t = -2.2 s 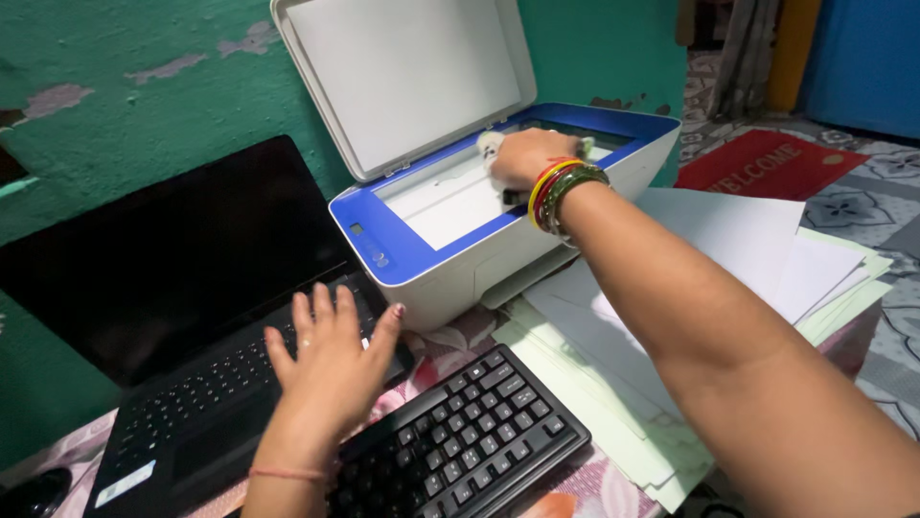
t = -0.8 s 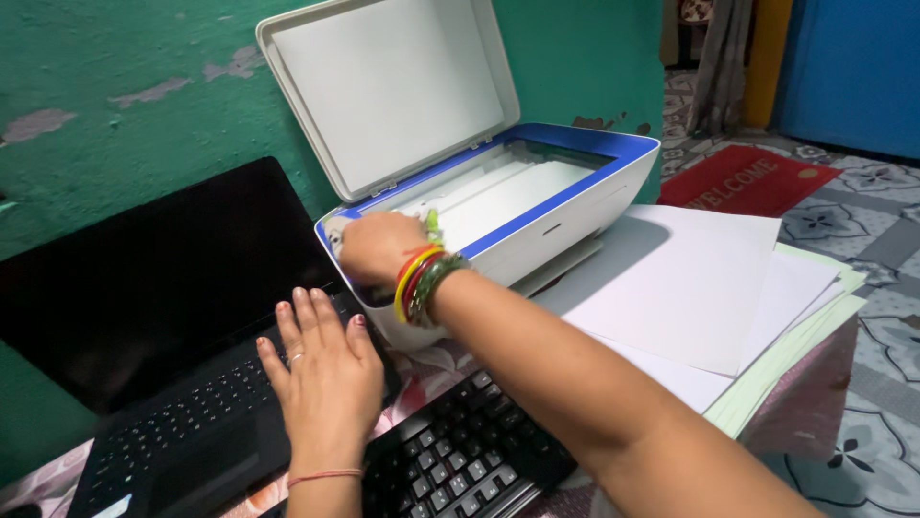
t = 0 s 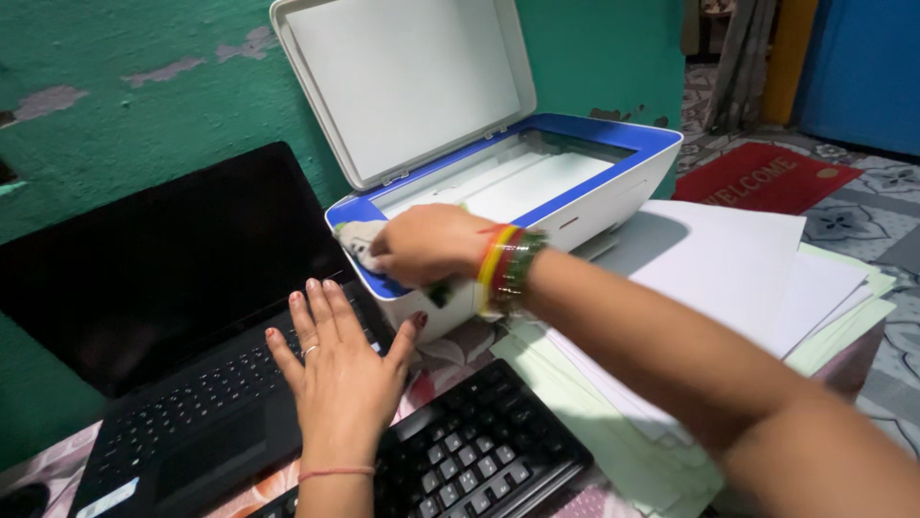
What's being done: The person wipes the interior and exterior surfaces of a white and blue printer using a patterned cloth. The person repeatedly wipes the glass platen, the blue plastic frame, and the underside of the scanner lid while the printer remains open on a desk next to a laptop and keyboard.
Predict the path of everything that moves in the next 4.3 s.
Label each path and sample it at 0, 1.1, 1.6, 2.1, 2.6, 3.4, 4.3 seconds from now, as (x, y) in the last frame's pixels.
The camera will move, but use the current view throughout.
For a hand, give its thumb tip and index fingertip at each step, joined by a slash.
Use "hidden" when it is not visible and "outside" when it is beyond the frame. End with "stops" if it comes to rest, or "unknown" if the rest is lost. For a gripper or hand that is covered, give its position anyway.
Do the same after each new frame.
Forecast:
white and green patterned cloth: (377, 250) (449, 251) (425, 258) (447, 188) (356, 198) (367, 195) (415, 276)
left hand: (412, 320)/(321, 283) (415, 329)/(328, 292) (428, 331)/(332, 281) (428, 335)/(349, 288) (428, 338)/(344, 298) (434, 339)/(333, 291) (429, 341)/(334, 298)
right hand: (380, 264)/(377, 256) (487, 259)/(452, 252) (455, 269)/(429, 255) (433, 191)/(451, 190) (362, 215)/(370, 209) (372, 214)/(371, 210) (448, 268)/(396, 290)

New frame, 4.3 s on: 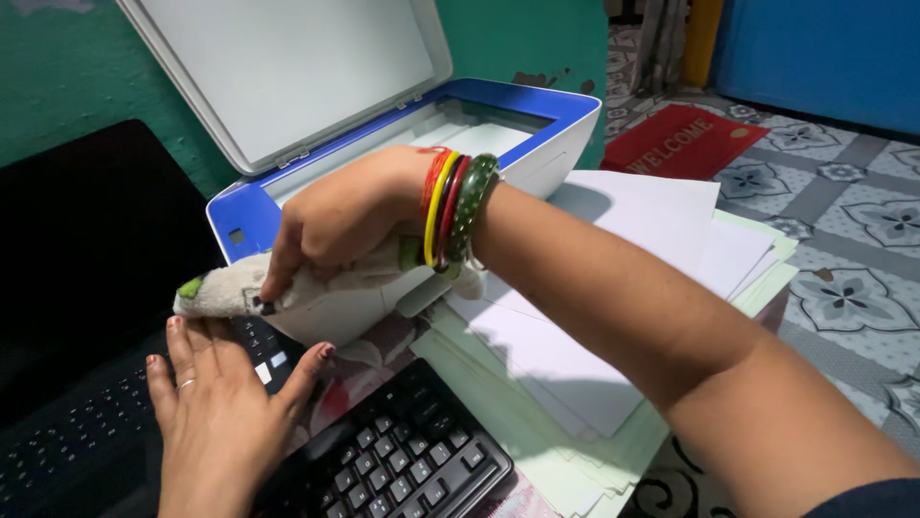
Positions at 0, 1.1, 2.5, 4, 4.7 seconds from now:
white and green patterned cloth: (287, 282) (394, 127) (321, 238) (314, 189) (442, 136)
left hand: (324, 352)/(200, 313) (327, 343)/(211, 309) (310, 342)/(204, 304) (249, 192)/(179, 188) (259, 199)/(200, 201)
right hand: (326, 270)/(268, 300) (367, 144)/(381, 147) (334, 215)/(332, 217) (278, 216)/(276, 200) (399, 158)/(407, 160)

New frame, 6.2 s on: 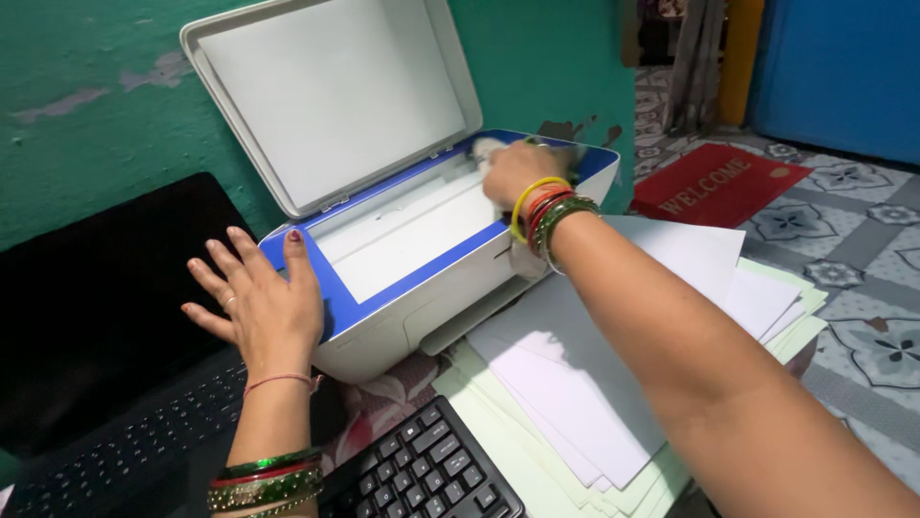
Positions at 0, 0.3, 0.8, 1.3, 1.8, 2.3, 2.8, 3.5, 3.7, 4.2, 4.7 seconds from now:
white and green patterned cloth: (517, 155) (471, 195) (494, 168) (435, 212) (481, 174) (359, 239) (530, 156) (346, 262) (354, 213) (394, 184) (384, 188)
left hand: (294, 238)/(229, 234) (293, 240)/(229, 237) (298, 240)/(237, 244) (298, 236)/(241, 244) (306, 236)/(214, 236) (291, 254)/(237, 228) (303, 250)/(262, 235) (303, 242)/(264, 219) (303, 239)/(267, 225) (311, 236)/(270, 232) (313, 235)/(264, 233)
right hand: (496, 181)/(496, 172) (428, 214)/(439, 211) (472, 190)/(480, 177) (391, 233)/(397, 236) (464, 193)/(464, 181) (330, 276)/(335, 272) (507, 165)/(513, 166) (299, 267)/(287, 258) (376, 229)/(360, 223) (419, 195)/(403, 192) (394, 201)/(379, 192)

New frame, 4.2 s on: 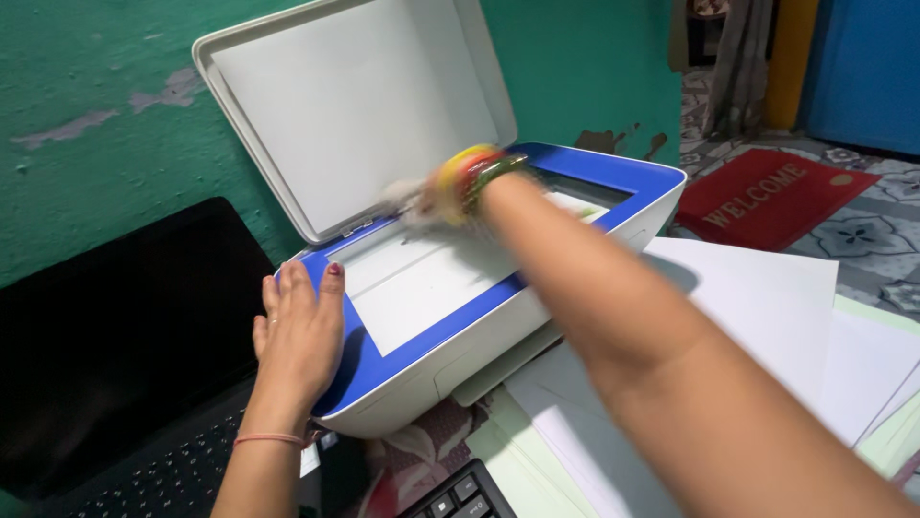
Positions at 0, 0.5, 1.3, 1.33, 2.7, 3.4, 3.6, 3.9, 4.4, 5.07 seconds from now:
white and green patterned cloth: (424, 204) (413, 207) (317, 285) (315, 285) (516, 200) (366, 330) (374, 351) (438, 301) (273, 418) (430, 286)
left hand: (334, 270)/(290, 262) (336, 269)/(284, 264) (316, 269)/(281, 268) (316, 269)/(281, 269) (282, 385)/(252, 344) (305, 418)/(261, 385) (285, 429)/(239, 389) (266, 444)/(224, 391) (261, 458)/(213, 396) (280, 443)/(267, 385)
right hand: (451, 216)/(434, 212) (423, 222)/(407, 211) (319, 286)/(334, 281) (323, 282)/(337, 276) (519, 226)/(529, 218) (412, 388)/(358, 349) (410, 398)/(339, 346) (488, 342)/(447, 302) (284, 480)/(277, 448) (451, 305)/(434, 290)

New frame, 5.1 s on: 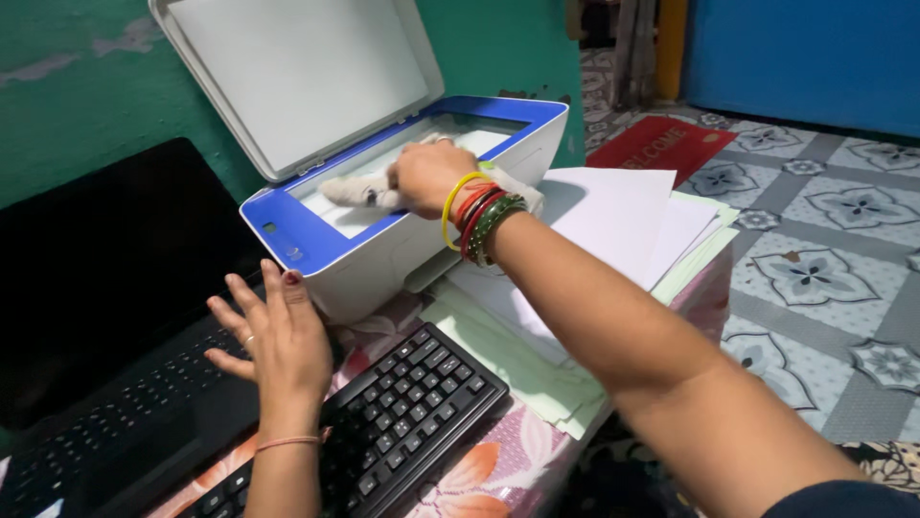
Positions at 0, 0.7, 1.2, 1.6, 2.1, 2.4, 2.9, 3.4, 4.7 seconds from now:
white and green patterned cloth: (388, 187) (323, 230) (390, 199) (341, 247) (429, 173) (396, 187) (335, 194) (423, 149) (337, 203)
left hand: (292, 279)/(268, 263) (291, 285)/(249, 267) (301, 289)/(271, 279) (285, 288)/(238, 272) (294, 288)/(248, 287) (293, 290)/(241, 284) (317, 298)/(266, 293) (339, 297)/(261, 294) (339, 291)/(215, 270)
right hand: (405, 199)/(391, 193) (329, 247)/(326, 212) (405, 195)/(427, 188) (355, 252)/(386, 236) (409, 176)/(437, 165) (387, 217)/(376, 185) (320, 216)/(313, 211) (431, 173)/(413, 165) (356, 216)/(349, 213)

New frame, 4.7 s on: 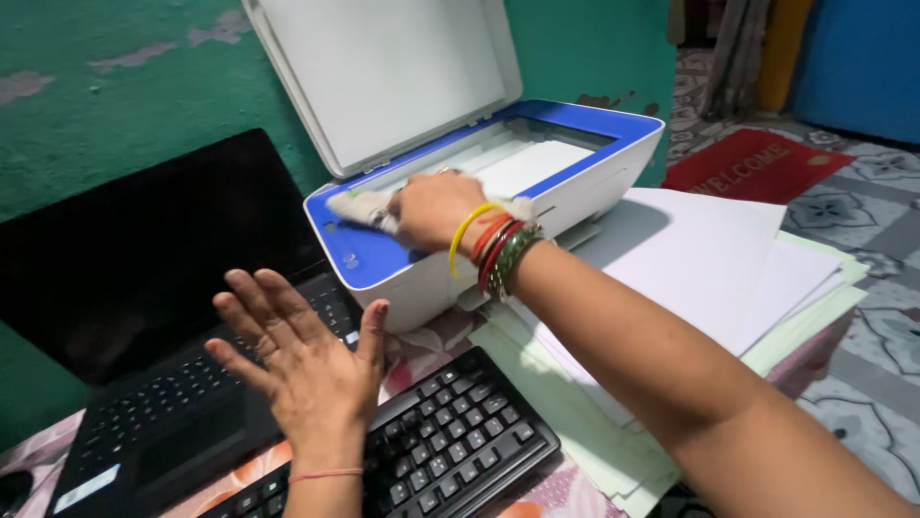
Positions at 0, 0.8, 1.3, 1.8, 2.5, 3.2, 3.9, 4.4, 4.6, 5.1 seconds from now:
white and green patterned cloth: (388, 206) (475, 154) (356, 235) (517, 138) (465, 152) (404, 188) (348, 179) (515, 116) (526, 121) (391, 211)
left hand: (382, 306)/(259, 271) (391, 309)/(261, 274) (393, 310)/(278, 262) (394, 305)/(266, 271) (386, 314)/(294, 277) (354, 214)/(283, 195) (378, 216)/(308, 208) (380, 216)/(313, 213) (377, 210)/(311, 205) (348, 219)/(275, 204)
right hand: (407, 221)/(400, 216) (496, 165)/(480, 158) (359, 259)/(360, 249) (506, 152)/(518, 149) (482, 157)/(480, 157) (426, 191)/(429, 189) (372, 208)/(370, 199) (531, 127)/(521, 127) (509, 150)/(510, 142) (427, 213)/(436, 209)

